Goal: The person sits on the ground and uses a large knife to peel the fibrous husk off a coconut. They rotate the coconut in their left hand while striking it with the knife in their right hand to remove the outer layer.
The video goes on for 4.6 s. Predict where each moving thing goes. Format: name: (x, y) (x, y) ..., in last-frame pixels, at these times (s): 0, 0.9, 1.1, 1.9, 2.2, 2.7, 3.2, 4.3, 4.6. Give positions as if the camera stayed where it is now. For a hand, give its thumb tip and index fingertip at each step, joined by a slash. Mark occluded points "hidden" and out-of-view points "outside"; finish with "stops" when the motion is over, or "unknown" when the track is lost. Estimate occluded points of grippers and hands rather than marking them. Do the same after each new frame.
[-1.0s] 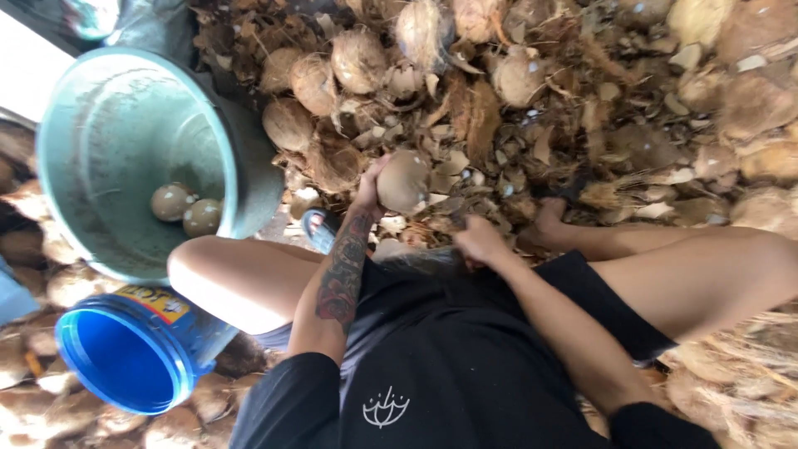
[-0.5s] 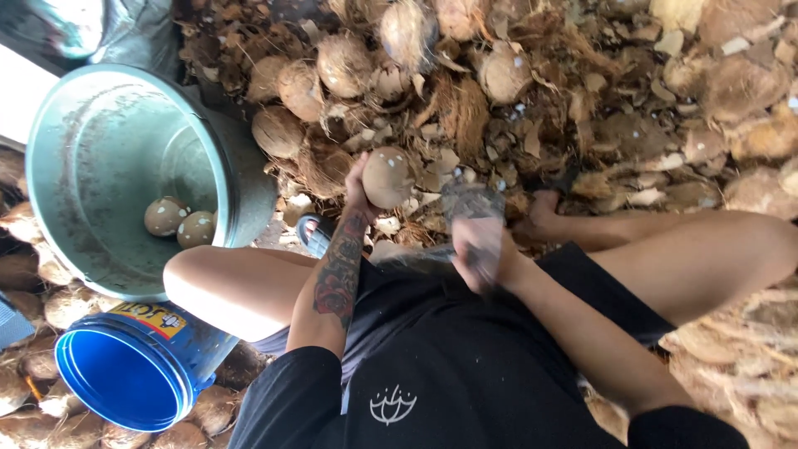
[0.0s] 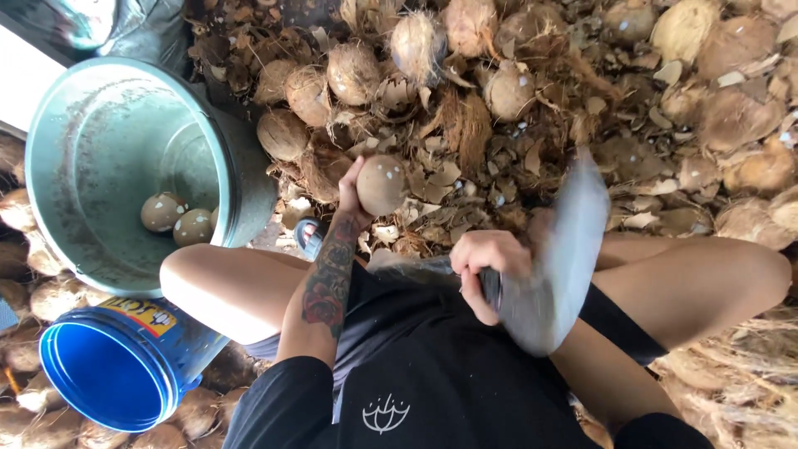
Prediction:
smooth tan coconut: (382, 185) (383, 191) (385, 179) (390, 177) (399, 182) (401, 179) (409, 181) (405, 180) (405, 189)
large steel knife: (555, 264) (537, 237) (418, 214) (488, 205) (426, 206) (453, 199) (424, 253) (438, 203) (449, 190)
left hand: (361, 152)/(386, 155) (356, 165)/(375, 166) (364, 162)/(375, 156) (356, 152)/(382, 143) (375, 158)/(395, 157) (374, 154)/(395, 161) (383, 151)/(403, 153) (381, 160)/(405, 158) (374, 167)/(401, 159)
right hand: (455, 261)/(464, 270) (468, 280)/(479, 282) (429, 254)/(431, 239) (457, 240)/(458, 249) (434, 248)/(440, 228) (457, 237)/(456, 232) (451, 272)/(449, 239) (453, 234)/(455, 231) (456, 227)/(454, 219)

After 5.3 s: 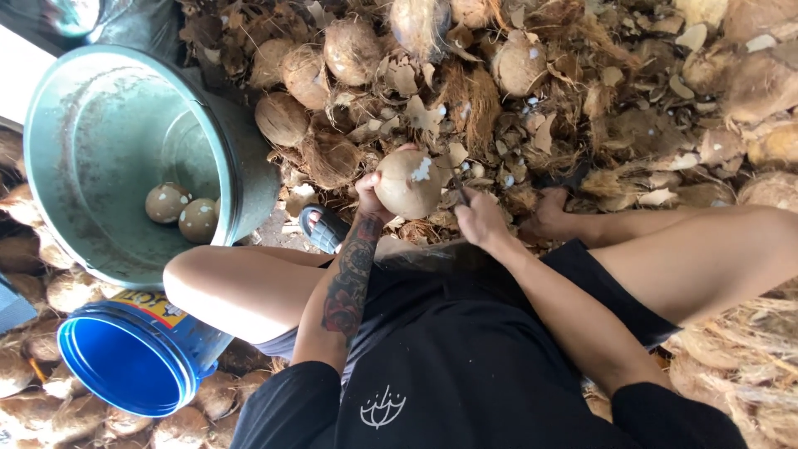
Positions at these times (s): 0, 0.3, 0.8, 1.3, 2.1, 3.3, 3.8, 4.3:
smooth tan coconut: (409, 183) (407, 182) (402, 179) (409, 176) (418, 186) (397, 179) (383, 177) (380, 178)
large steel knife: (455, 182) (432, 191) (419, 199) (455, 150) (426, 186) (442, 173) (420, 144) (405, 163)
left hand: (382, 168)/(416, 144) (374, 171)/(421, 136) (377, 155)/(399, 154) (357, 145)/(400, 132) (407, 163)/(417, 159) (365, 159)/(390, 152) (360, 160)/(364, 162) (354, 154)/(369, 158)
right hand: (457, 218)/(459, 221) (452, 220)/(454, 226) (426, 229)/(443, 223) (456, 182)/(448, 201) (432, 216)/(449, 217) (452, 204)/(467, 174) (431, 179)/(433, 182) (425, 197)/(427, 194)

